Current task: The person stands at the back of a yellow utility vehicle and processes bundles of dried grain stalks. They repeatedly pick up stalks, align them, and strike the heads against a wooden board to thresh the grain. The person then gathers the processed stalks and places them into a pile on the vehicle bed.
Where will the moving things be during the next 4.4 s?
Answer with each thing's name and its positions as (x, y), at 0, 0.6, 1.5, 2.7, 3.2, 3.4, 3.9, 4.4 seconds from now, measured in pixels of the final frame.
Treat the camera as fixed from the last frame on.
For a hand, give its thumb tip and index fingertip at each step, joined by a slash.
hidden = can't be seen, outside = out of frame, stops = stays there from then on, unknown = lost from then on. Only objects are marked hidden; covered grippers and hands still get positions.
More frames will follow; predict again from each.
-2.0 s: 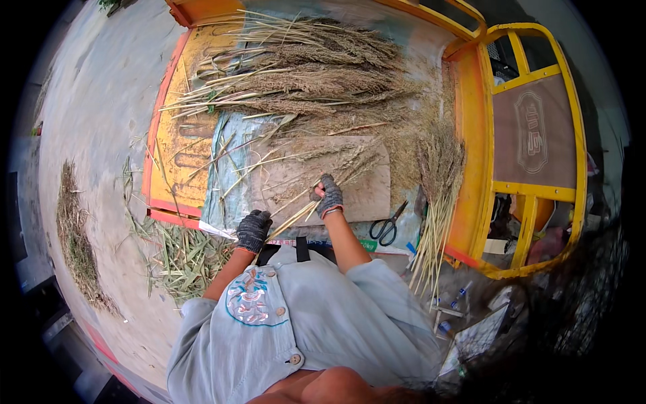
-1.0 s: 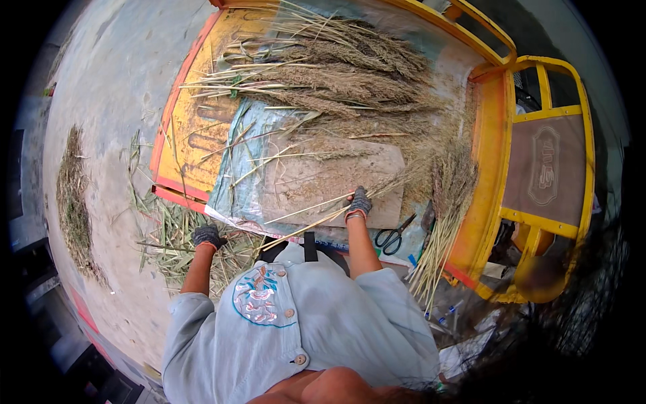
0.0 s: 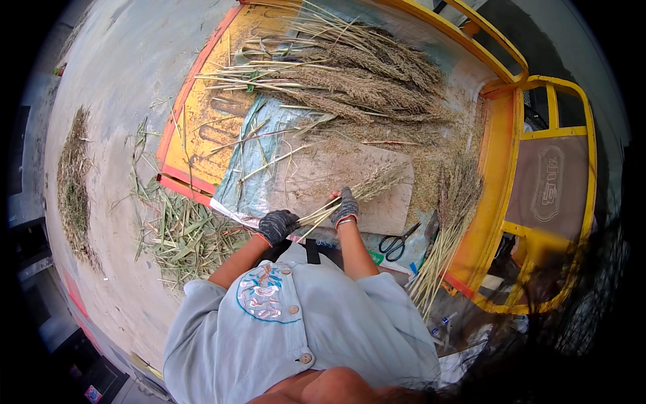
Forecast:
bundle of dried grain stalks: (341, 201) (358, 213) (366, 226) (372, 183) (370, 187) (371, 187) (403, 193) (393, 188)
left hand: (298, 224)/(295, 218) (279, 169)/(277, 165) (283, 135)/(284, 136) (326, 186)/(323, 183) (323, 174)/(320, 176) (314, 171)/(310, 173) (214, 193)/(211, 188) (288, 190)/(286, 177)
right hand: (346, 187)/(341, 193) (368, 190)/(360, 197) (375, 208)/(366, 213) (367, 166)/(364, 169) (370, 168)/(366, 179) (372, 167)/(367, 177) (422, 177)/(412, 185) (405, 166)/(395, 167)

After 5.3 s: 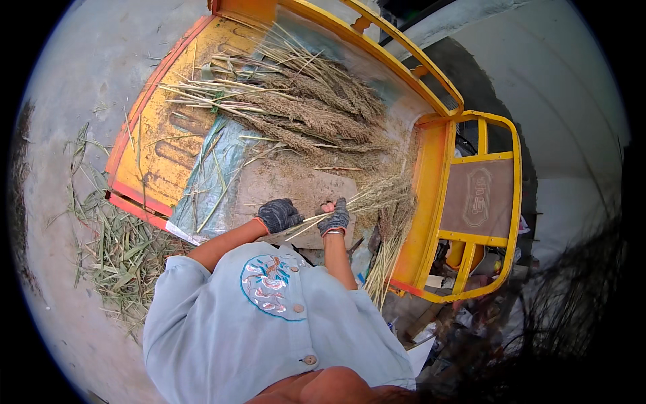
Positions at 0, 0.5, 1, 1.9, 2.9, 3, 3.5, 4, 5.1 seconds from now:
bundle of dried grain stalks: (341, 208) (345, 222) (337, 212) (335, 215) (314, 192) (314, 189) (321, 212) (320, 222) (306, 228)
left hand: (298, 214)/(292, 213) (261, 149)/(258, 140) (275, 175)/(270, 170) (202, 157)/(198, 150) (279, 188)/(275, 183) (289, 200)/(285, 195) (257, 118)/(257, 112) (263, 104)/(262, 97) (242, 179)/(237, 176)
right hand: (344, 198)/(337, 204) (353, 208)/(348, 215) (348, 200)/(341, 196) (358, 202)/(343, 205) (310, 183)/(304, 183) (306, 183)/(301, 184) (326, 197)/(321, 205) (324, 213)/(320, 217) (307, 212)/(302, 217)

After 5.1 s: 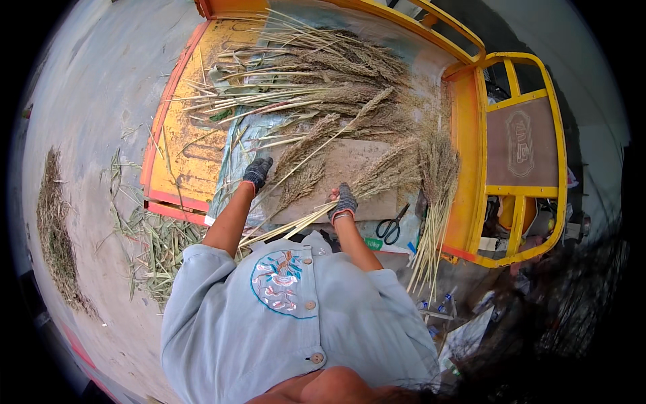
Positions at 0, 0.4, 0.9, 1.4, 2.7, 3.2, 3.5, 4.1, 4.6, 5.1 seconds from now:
bundle of dried grain stalks: (345, 200) (353, 209) (355, 198) (365, 189) (361, 185) (373, 198) (366, 190) (354, 183) (384, 176) (506, 168)
long single grain stalk: (323, 146) (323, 146) (323, 146) (323, 146) (323, 146) (307, 162) (295, 196) (273, 212) hidden hidden
left hand: (271, 161)/(267, 159) (272, 223)/(266, 217) (305, 204)/(302, 196) (340, 202)/(339, 188) (327, 193)/(332, 183) (282, 180)/(281, 178) (283, 201)/(286, 195) (240, 226)/(239, 224) (181, 259)/(179, 259) (233, 227)/(229, 227)
right hand: (344, 184)/(339, 189) (357, 191)/(352, 198) (350, 180)/(349, 191) (353, 180)/(351, 185) (349, 180)/(347, 183) (364, 188)/(363, 191) (366, 178)/(360, 175) (369, 165)/(367, 171) (382, 162)/(382, 166) (498, 157)/(498, 158)

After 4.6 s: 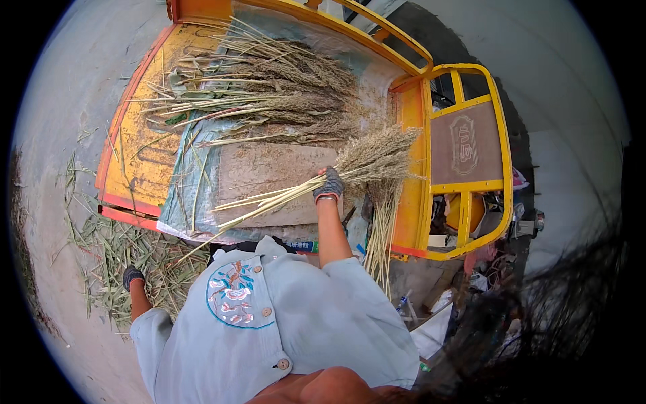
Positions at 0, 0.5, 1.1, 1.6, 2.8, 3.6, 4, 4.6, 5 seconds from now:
bundle of dried grain stalks: (328, 179) (445, 167) (368, 193) (368, 206) (379, 207) stops
bundle of dried grain stalks: hidden hidden hidden hidden hidden (256, 113) (254, 119) (289, 166) (274, 186)
left hand: (133, 270)/(131, 270) (183, 234)/(179, 235) (205, 245)/(203, 247) (216, 243)/(213, 245) (211, 227)/(207, 226) (239, 117)/(238, 114) (242, 127)/(239, 123) (263, 195)/(259, 196) (242, 200)/(242, 201)
right hand: (326, 166)/(326, 169) (439, 158)/(440, 158) (368, 188)/(373, 191) (372, 211)/(366, 215) (380, 240)/(387, 239) (334, 259)/(335, 262) (327, 246)/(327, 248) (290, 175)/(289, 177) (276, 186)/(280, 187)

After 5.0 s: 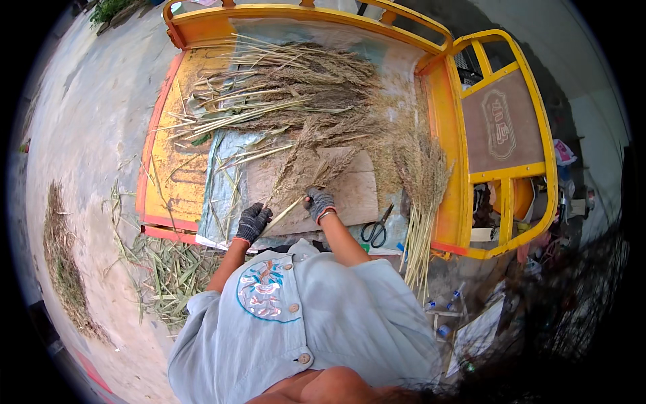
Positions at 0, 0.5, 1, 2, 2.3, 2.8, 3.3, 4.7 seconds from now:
bundle of dried grain stalks: (303, 192) (298, 192) (336, 196) (308, 183) (316, 187) (324, 189) (319, 204) (310, 198)
left hand: (269, 210)/(271, 211) (284, 200)/(284, 206) (209, 217)/(206, 214) (285, 177)/(285, 180) (254, 203)/(252, 210) (242, 207)/(236, 199) (292, 220)/(293, 208) (291, 206)/(285, 210)
right hand: (308, 191)/(311, 191) (293, 200)/(294, 197) (345, 185)/(342, 189) (301, 176)/(297, 182) (323, 174)/(316, 181) (338, 178)/(331, 184) (308, 198)/(304, 201) (295, 198)/(295, 203)

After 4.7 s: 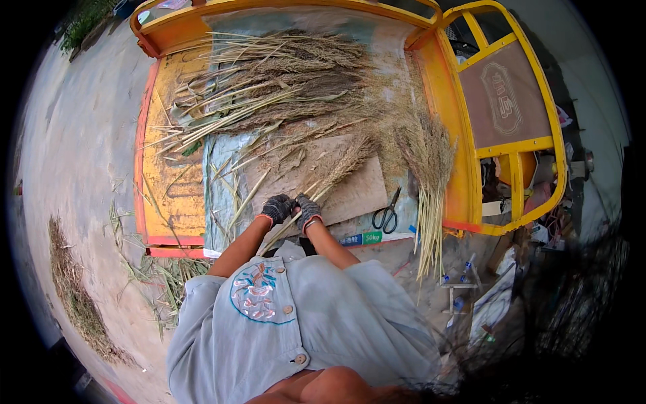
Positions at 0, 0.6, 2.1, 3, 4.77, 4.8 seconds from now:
bundle of dried grain stalks: (315, 194) (313, 201) (325, 211) (314, 210) stops
left hand: (297, 206)/(291, 211) (199, 247)/(192, 244) (268, 150)/(258, 149) (278, 221)/(273, 224) (266, 231)/(262, 228) (266, 232)/(262, 230)
right hand: (299, 196)/(300, 201) (301, 200)/(296, 205) (300, 216)/(298, 218) (297, 208)/(296, 213) (300, 203)/(301, 207) (300, 203)/(301, 207)

